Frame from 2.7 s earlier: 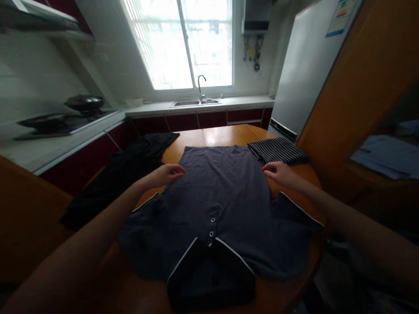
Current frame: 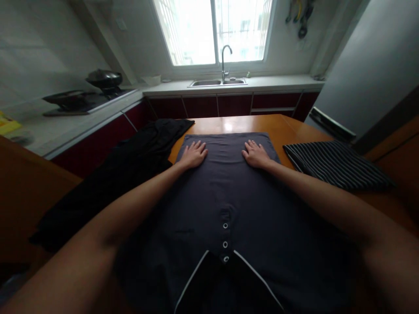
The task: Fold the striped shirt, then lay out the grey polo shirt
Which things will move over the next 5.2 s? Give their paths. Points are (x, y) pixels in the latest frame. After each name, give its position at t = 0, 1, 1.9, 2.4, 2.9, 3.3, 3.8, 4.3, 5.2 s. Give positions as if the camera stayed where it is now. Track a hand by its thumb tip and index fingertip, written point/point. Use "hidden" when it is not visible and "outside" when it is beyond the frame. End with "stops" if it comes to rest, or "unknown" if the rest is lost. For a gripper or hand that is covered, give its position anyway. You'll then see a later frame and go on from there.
grey polo shirt: (226, 194) (226, 194) (228, 209) (227, 215) (226, 225) (227, 210) (229, 215) (230, 219) (227, 202)
left hand: (209, 150)/(207, 144) (218, 234)/(225, 212) (189, 308)/(221, 285) outside outside (154, 303)/(157, 300) outside outside (229, 232)/(235, 211)
right hand: (242, 151)/(244, 144) (233, 226)/(229, 204) (269, 298)/(257, 295) outside outside (246, 247)/(233, 238) (244, 239)/(233, 227) (244, 240)/(233, 229) (258, 213)/(250, 198)

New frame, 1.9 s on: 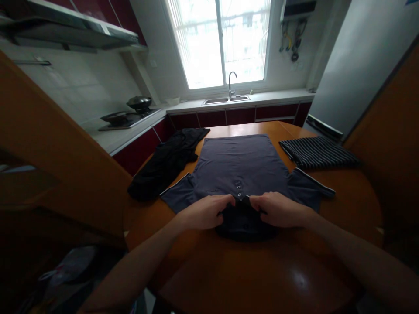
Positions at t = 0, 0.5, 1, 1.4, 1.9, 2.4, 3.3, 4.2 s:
left hand: (220, 215)/(236, 206) (215, 230)/(216, 231) (217, 221)/(230, 219) (198, 221)/(200, 219) (192, 228)/(191, 232) (210, 231)/(211, 227) (240, 190)/(243, 180) unknown
right hand: (264, 214)/(257, 213) (280, 240)/(275, 233) (284, 240)/(280, 242) (251, 195)/(243, 191) (250, 196)/(242, 190) (250, 196)/(242, 191) (259, 182)/(254, 174) (315, 186)/(316, 185)

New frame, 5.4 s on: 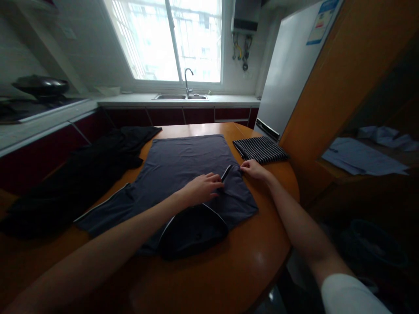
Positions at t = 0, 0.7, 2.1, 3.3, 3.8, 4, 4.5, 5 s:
left hand: (217, 194)/(224, 188) (227, 171)/(229, 168) (239, 214)/(252, 204) (234, 199)/(241, 185) (222, 188)/(229, 175) (223, 188)/(230, 175) (226, 189)/(230, 175) (227, 189)/(231, 175)
right hand: (240, 169)/(240, 172) (236, 168)/(238, 171) (236, 168)/(238, 171) (239, 167)/(240, 169) (229, 176)/(234, 166) (234, 179)/(242, 169) (230, 189)/(233, 175) (243, 208)/(236, 197)

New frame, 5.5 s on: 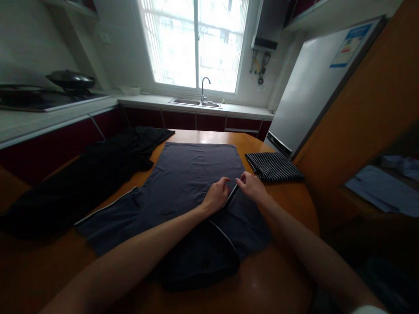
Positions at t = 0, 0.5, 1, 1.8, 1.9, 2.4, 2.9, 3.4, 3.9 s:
left hand: (226, 186)/(232, 181) (228, 188)/(233, 186) (235, 195)/(237, 193) (237, 193)/(235, 196) (236, 191)/(235, 194) (231, 186)/(236, 185) (242, 206)/(242, 189) (236, 203)/(243, 190) (248, 232)/(260, 217)
right hand: (237, 180)/(240, 181) (238, 189)/(240, 187) (237, 185)/(240, 188) (240, 183)/(242, 184) (242, 179)/(244, 184) (250, 181)/(247, 187) (250, 185)/(249, 185) (248, 216)/(257, 226) (251, 174)/(247, 181)

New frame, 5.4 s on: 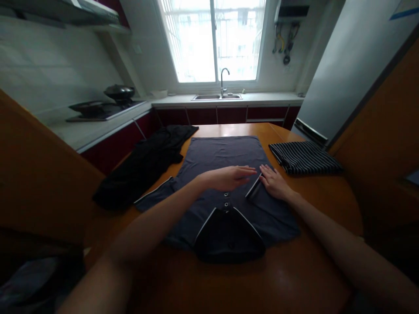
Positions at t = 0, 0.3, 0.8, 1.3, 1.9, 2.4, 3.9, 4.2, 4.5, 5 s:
left hand: (249, 181)/(262, 176) (239, 252)/(252, 228) (185, 178)/(188, 173) (159, 201)/(155, 198) (162, 193)/(158, 187) (169, 178)/(169, 168) (180, 177)/(183, 175) (173, 174)/(178, 174) (179, 180)/(180, 181) (174, 180)/(178, 178)
right hand: (260, 177)/(258, 168) (259, 176)/(258, 165) (217, 170)/(211, 165) (192, 185)/(185, 188) (194, 183)/(187, 186) (187, 181)/(181, 180) (194, 186)/(190, 172) (198, 185)/(192, 171) (197, 185)/(190, 173) (195, 185)/(188, 184)

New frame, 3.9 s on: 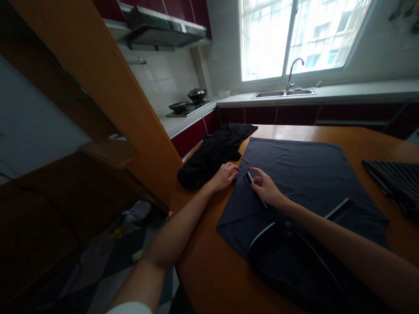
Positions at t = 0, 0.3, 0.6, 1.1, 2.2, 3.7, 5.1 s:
left hand: (237, 173)/(239, 170) (231, 168)/(235, 169) (235, 175)/(235, 176) (232, 174)/(235, 173) (215, 218)/(218, 232) (260, 204)/(259, 204) (254, 188)/(256, 175)
right hand: (251, 185)/(248, 170) (254, 185)/(250, 169) (253, 185)/(248, 171) (251, 185)/(245, 182) (249, 187)/(242, 182) (398, 191)/(380, 186) (361, 200)/(347, 195)

